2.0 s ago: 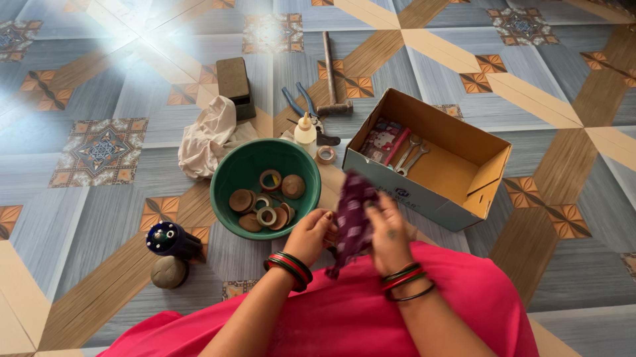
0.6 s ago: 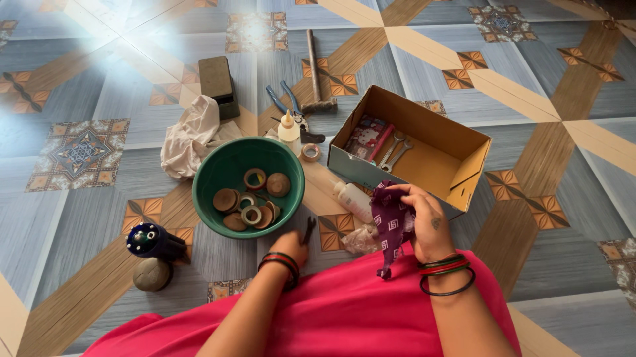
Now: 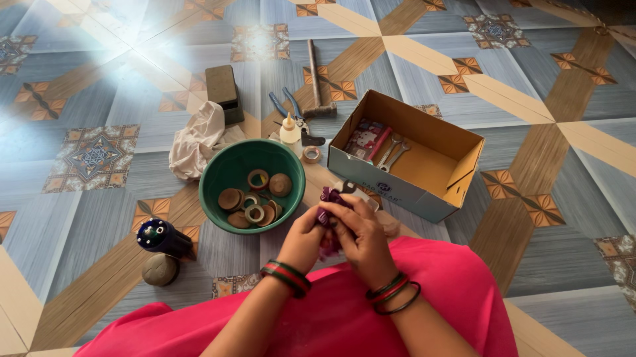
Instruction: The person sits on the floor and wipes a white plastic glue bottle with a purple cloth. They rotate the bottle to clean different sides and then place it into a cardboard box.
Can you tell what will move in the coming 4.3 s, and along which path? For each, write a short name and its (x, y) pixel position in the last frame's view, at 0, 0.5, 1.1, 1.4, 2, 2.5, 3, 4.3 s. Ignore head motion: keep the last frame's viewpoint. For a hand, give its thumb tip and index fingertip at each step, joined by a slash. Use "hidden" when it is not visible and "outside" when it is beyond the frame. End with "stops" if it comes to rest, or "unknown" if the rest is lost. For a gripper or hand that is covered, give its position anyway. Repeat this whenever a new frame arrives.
purple patterned cloth: (330, 213) (354, 199) (368, 208) (344, 219) (362, 206) (373, 206) (359, 213) (335, 248)
left hand: (325, 225)/(336, 214) (322, 222)/(333, 208) (334, 224)/(346, 208) (332, 224)/(338, 203) (335, 221)/(344, 201) (334, 221)/(343, 206) (335, 221)/(342, 212) (321, 201)/(334, 205)
right hand: (334, 221)/(324, 203) (366, 198)/(361, 178) (392, 177)/(386, 168) (350, 196)/(337, 190) (392, 182)/(371, 178) (392, 181)/(376, 182) (380, 187)/(356, 189) (331, 226)/(318, 212)

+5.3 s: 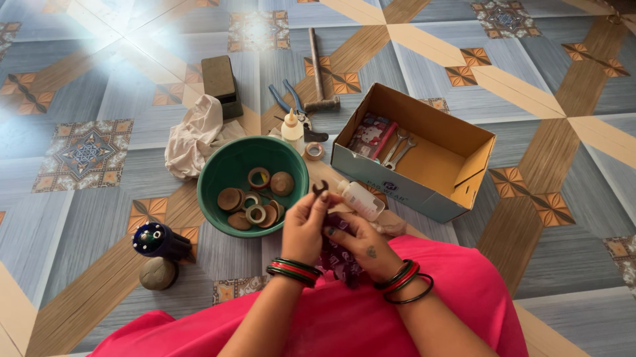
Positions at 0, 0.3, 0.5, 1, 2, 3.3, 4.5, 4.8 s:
purple patterned cloth: (339, 253) (335, 254) (334, 254) (357, 231) (365, 212) (369, 222) (377, 216) (363, 216)
dark metal wrench: (321, 201) (315, 202) (315, 209) (333, 205) (343, 198) (362, 218) (364, 219) (347, 211)
left hand: (325, 196)/(339, 201) (314, 193)/(330, 197) (310, 192)/(325, 195) (315, 206)/(319, 214) (337, 215)/(342, 232) (360, 233)/(352, 244) (351, 241)/(343, 246) (347, 230)/(339, 238)
right hand: (329, 229)/(317, 221) (325, 234)/(313, 227) (330, 231)/(319, 227) (363, 198)/(356, 193) (395, 186)/(374, 181) (376, 192)/(366, 196) (389, 187)/(386, 188) (381, 196)/(353, 199)

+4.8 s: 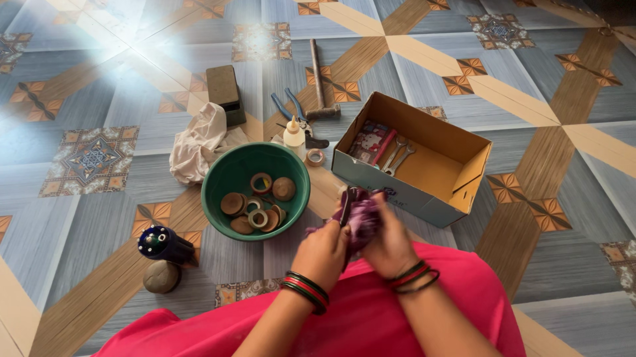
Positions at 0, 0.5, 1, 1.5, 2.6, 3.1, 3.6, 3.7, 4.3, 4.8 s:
purple patterned cloth: (361, 218) (340, 220) (387, 209) (355, 218) (369, 214) (364, 214) (375, 213) (376, 210) (344, 235) (358, 223)
dark metal wrench: (345, 213) (338, 203) (362, 222) hidden (358, 222) (343, 206) (356, 220) (351, 215) (336, 208) (336, 217)
left hand: (345, 232)/(337, 239) (338, 243)/(334, 244) (362, 248)/(355, 254) (349, 245)/(346, 245) (342, 251)/(338, 249) (343, 229)/(340, 239) (351, 242)/(347, 255) (348, 238)/(345, 251) (319, 209)/(315, 200) (323, 210)/(327, 218)
right hand: (378, 198)/(350, 201) (341, 228)/(335, 216) (398, 195)/(390, 191) (361, 211)/(353, 202) (372, 202)/(369, 192) (373, 197)/(362, 199) (384, 194)/(377, 194) (394, 190)/(383, 192) (340, 220)/(334, 211) (354, 206)/(356, 201)

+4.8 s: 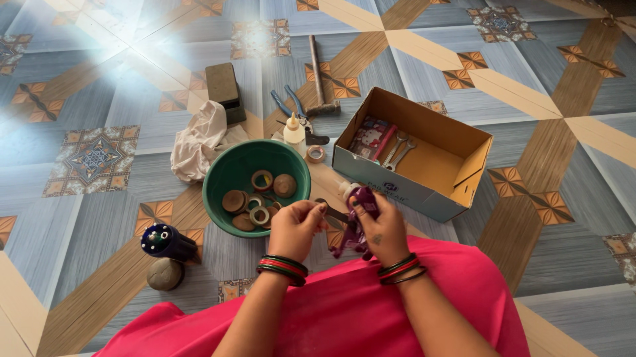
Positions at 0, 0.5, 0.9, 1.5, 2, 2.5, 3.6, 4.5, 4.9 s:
purple patterned cloth: (358, 220) (393, 206) (408, 206) (372, 215) (365, 216) (372, 214) (367, 208) (370, 208) (357, 210)
dark metal wrench: (336, 214) (361, 231) (350, 205) (354, 216) (351, 215) (356, 216) (356, 216) (355, 208) (356, 227)
left hand: (322, 207)/(326, 215) (353, 241)/(351, 255) (328, 211)/(336, 222) (344, 220)/(349, 233) (344, 224)/(348, 222) (350, 226)/(351, 230) (352, 241)/(348, 233) (350, 225)/(356, 235) (355, 240)/(352, 244)
right hand: (354, 203)/(355, 198) (403, 182)/(394, 192) (427, 177)/(413, 187) (381, 187)/(372, 192) (372, 192)/(362, 197) (379, 191)/(375, 192) (379, 193)/(369, 191) (384, 189)/(370, 193) (370, 202)/(362, 201)

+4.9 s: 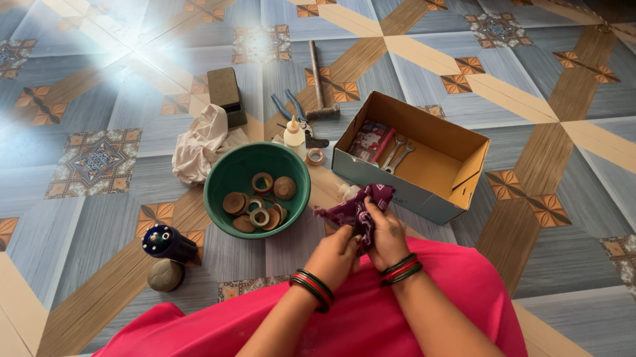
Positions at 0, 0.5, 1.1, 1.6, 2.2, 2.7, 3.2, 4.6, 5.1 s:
purple patterned cloth: (358, 210) (357, 208) (343, 233) (349, 229) (370, 214) (367, 219) (351, 222) (331, 222) (326, 203)
dark metal wrench: (357, 227) (355, 221) (337, 215) (323, 210) (343, 201) (321, 197) (327, 189) (348, 215) hidden
left hand: (356, 240)/(353, 244) (354, 230)/(353, 233) (326, 202)/(330, 199) (303, 195)/(308, 197) (329, 213)/(331, 209) (314, 205)/(323, 211) (340, 214)/(342, 207) (321, 200)/(320, 209) (309, 198)/(326, 201)
right hand: (371, 203)/(363, 201) (370, 200)/(362, 197) (341, 219)/(333, 212) (351, 214)/(348, 197) (383, 195)/(377, 192) (393, 190)/(367, 189) (365, 199)/(344, 201) (357, 208)/(348, 217) (336, 233)/(324, 214)

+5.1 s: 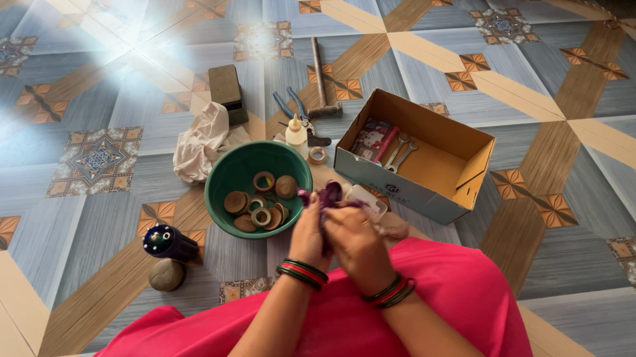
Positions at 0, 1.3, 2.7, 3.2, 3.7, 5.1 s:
purple patterned cloth: (327, 203) (318, 215) (311, 210) (302, 209) (349, 204) (333, 198)
dark metal wrench: hidden (434, 142) (398, 156) stops
white plastic glue bottle: (365, 201) (365, 201) (352, 196) (343, 191) (351, 203) (345, 216)
left hand: (310, 199)/(327, 201) (300, 197)/(312, 192) (293, 195)/(305, 188) (280, 192)/(291, 186) (345, 217)/(343, 188) (328, 203)/(325, 200)
right hand: (337, 234)/(325, 215) (440, 150)/(436, 158) (362, 183)/(363, 177) (353, 196)/(362, 165) (358, 205)/(350, 189) (352, 224)/(350, 194)

